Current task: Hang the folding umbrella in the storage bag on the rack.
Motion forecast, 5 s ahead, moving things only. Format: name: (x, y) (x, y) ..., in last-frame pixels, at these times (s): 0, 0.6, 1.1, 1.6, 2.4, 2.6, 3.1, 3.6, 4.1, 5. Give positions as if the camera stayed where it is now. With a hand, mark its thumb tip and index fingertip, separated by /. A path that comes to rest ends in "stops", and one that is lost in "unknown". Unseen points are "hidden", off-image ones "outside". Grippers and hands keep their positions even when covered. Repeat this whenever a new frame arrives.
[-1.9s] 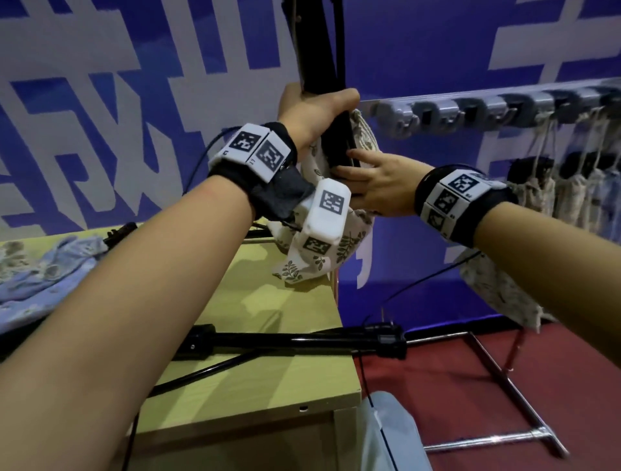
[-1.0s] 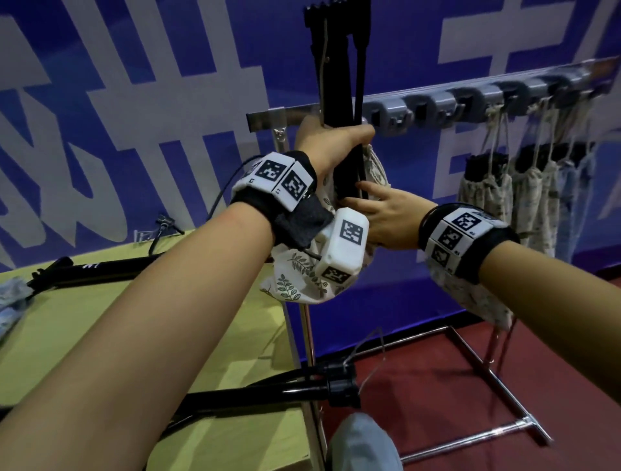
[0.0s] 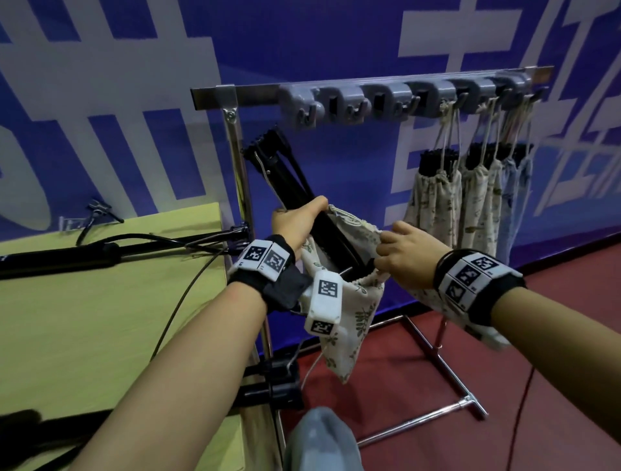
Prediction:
black folded hand pump: (309, 209) (308, 215) (291, 200) (280, 197) (326, 229) (322, 237) (339, 246) (330, 258) (324, 258) (317, 256)
white leaf-print drawstring bag: (351, 306) (346, 314) (347, 291) (343, 293) (342, 324) (340, 326) (341, 342) (341, 347) (339, 351) (334, 345)
left hand: (325, 201)/(312, 206) (323, 219)/(314, 217) (312, 215)/(300, 213) (305, 217)/(285, 220) (298, 237)/(310, 232) (304, 250)/(299, 252) (302, 237)/(295, 235) (298, 250)/(292, 256) (292, 246)/(289, 252) (306, 267)/(293, 270)
right hand: (405, 273)/(397, 274) (366, 244)/(372, 251) (368, 262)/(380, 270) (376, 277)/(382, 281) (362, 234)/(381, 258) (369, 255)/(378, 256) (378, 256)/(358, 255) (368, 268)/(343, 268) (364, 263)/(345, 266) (368, 263)/(349, 266)

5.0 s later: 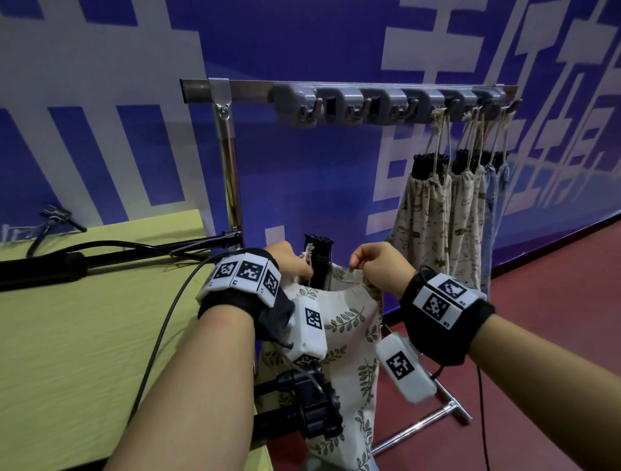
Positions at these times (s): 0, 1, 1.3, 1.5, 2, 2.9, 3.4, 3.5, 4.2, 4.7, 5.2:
black folded hand pump: (318, 260) (327, 259) (339, 262) (349, 259) (339, 284) hidden hidden hidden (305, 282) (309, 282) (315, 271)
white leaf-print drawstring bag: (342, 354) (338, 349) (341, 342) (339, 339) (361, 356) (360, 337) (350, 326) (349, 327) (358, 349) (352, 340) (340, 333)
left hand: (306, 273)/(293, 276) (274, 218)/(283, 227) (267, 213)/(273, 210) (267, 220)/(271, 213) (307, 238)/(312, 232) (305, 238)/(304, 236) (307, 236)/(306, 231) (305, 238)/(303, 231) (314, 241)/(315, 238) (299, 251)/(296, 257) (291, 245)/(284, 242)
right hand: (370, 266)/(354, 269) (366, 282)/(359, 285) (390, 285)/(395, 288) (392, 282)/(394, 288) (388, 277)/(383, 273) (373, 245)/(374, 231) (376, 262)/(366, 242) (372, 268)/(361, 243) (349, 260)/(347, 240) (361, 240)/(368, 256) (360, 223)/(354, 247)

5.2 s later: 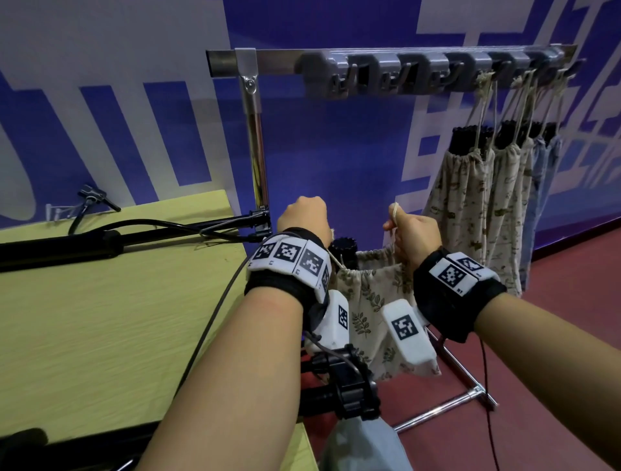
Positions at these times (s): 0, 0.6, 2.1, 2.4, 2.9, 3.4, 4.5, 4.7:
black folded hand pump: (343, 253) (357, 247) (354, 250) (349, 242) (365, 254) (360, 254) hidden hidden
white leaf-print drawstring bag: (369, 316) (388, 304) (388, 334) (384, 326) (385, 343) (398, 342) (348, 352) (346, 350)
left hand: (319, 225)/(312, 222) (331, 214)/(343, 212) (330, 205)/(341, 208) (332, 203)/(342, 205) (344, 193)/(342, 195) (354, 214)/(357, 208) (356, 199)/(351, 201) (359, 197)/(356, 203)
right hand: (392, 203)/(385, 227) (404, 236)/(388, 221) (396, 219)/(381, 225) (390, 239)/(377, 209) (373, 223)/(372, 230) (378, 211)/(387, 226) (346, 254)/(334, 234) (338, 261)/(329, 232)

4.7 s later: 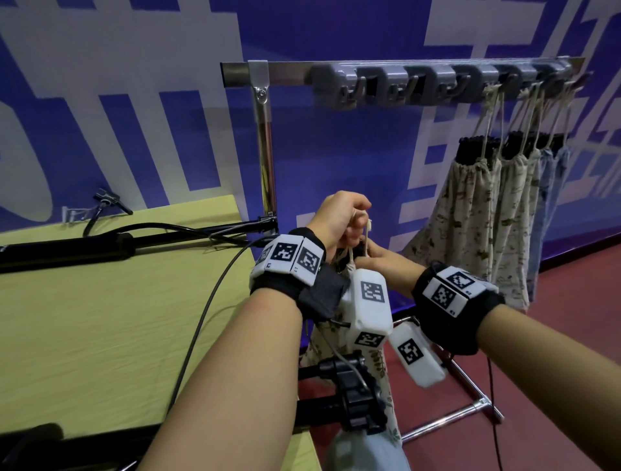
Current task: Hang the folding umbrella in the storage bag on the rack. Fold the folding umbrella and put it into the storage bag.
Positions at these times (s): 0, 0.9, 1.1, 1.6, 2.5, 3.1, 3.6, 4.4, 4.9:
black folded hand pump: hidden (395, 234) (433, 198) (435, 177) (437, 146) (437, 146) (437, 146) (437, 146) hidden
white leaf-print drawstring bag: (351, 354) (399, 331) (423, 304) (505, 249) (422, 218) stops
black T-handle pump with hose: (131, 439) (131, 439) (131, 439) (131, 439) (131, 439) (131, 439) (131, 439) (131, 439) (32, 430)
left hand: (365, 205)/(363, 211) (389, 188)/(406, 191) (435, 149)/(441, 146) (452, 91)/(471, 62) (387, 170)/(400, 159) (372, 175)/(387, 168) (306, 167)/(320, 159) (91, 252)/(98, 242) outside
right hand: (344, 268)/(335, 239) (396, 210)/(395, 217) (441, 170)/(433, 176) (490, 81)/(476, 89) (455, 173)/(446, 163) (460, 158)/(445, 158) (361, 146)/(357, 150) (131, 236)/(140, 237) outside/(74, 414)

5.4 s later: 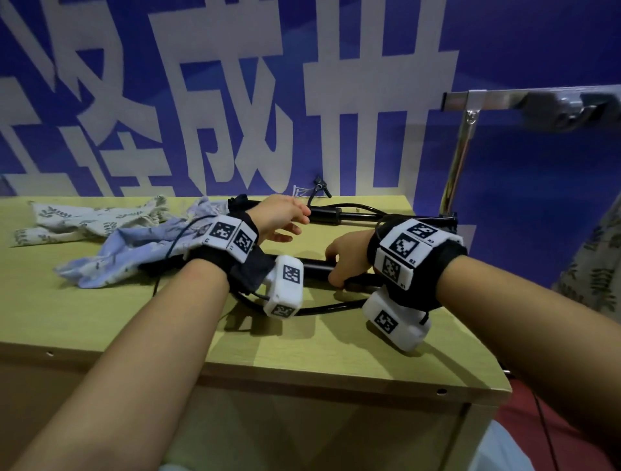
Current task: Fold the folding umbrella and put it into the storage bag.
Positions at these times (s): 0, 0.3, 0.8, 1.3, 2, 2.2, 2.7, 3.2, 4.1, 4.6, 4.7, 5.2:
black T-handle pump with hose: (315, 271) (324, 256) (338, 247) (339, 245) (346, 243) (348, 240) (340, 225) (308, 215) (256, 200) (269, 205) (271, 206) (276, 210)
left hand: (304, 216)/(313, 214) (302, 219)/(309, 213) (286, 208)/(290, 203) (278, 219)/(283, 213) (260, 220)/(254, 220) (264, 216)/(276, 226) (276, 191)/(275, 201) (232, 184)/(235, 195) (177, 196)/(187, 204) (196, 193)/(207, 200) (197, 193)/(211, 199) (204, 190)/(217, 202)
right hand: (333, 279)/(334, 268) (343, 261)/(343, 254) (336, 253)/(326, 242) (338, 255)/(331, 238) (352, 225)/(351, 231) (353, 221)/(352, 224) (354, 209)/(348, 217) (373, 192)/(359, 192) (443, 186)/(436, 184) (423, 189)/(435, 185) (422, 192)/(429, 190) (426, 194)/(434, 204)

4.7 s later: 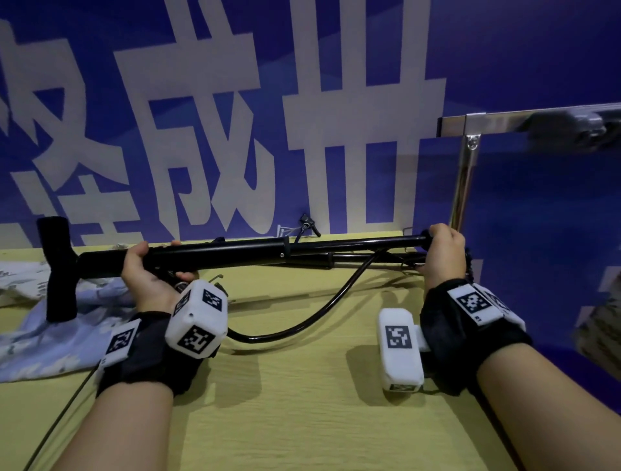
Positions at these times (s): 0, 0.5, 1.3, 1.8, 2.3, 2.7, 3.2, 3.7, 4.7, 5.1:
black T-handle pump with hose: (247, 253) (254, 256) (272, 260) (271, 260) (281, 258) (279, 254) (278, 253) (280, 249) stops
left hand: (151, 242)/(168, 249) (163, 238)/(180, 251) (189, 241)/(204, 247) (190, 241)/(205, 246) (208, 240)/(218, 247) (213, 237)/(222, 246) (213, 235)/(221, 245) (222, 231)/(229, 242) (238, 236)/(243, 247) (250, 237)/(253, 247)
right hand: (429, 227)/(435, 224) (433, 229)/(443, 241) (441, 245)/(458, 234) (440, 247)/(457, 238) (426, 246)/(442, 239) (423, 248)/(437, 236) (423, 245)/(433, 233) (410, 241)/(417, 230) (411, 239)/(404, 234) (390, 234)/(382, 235)

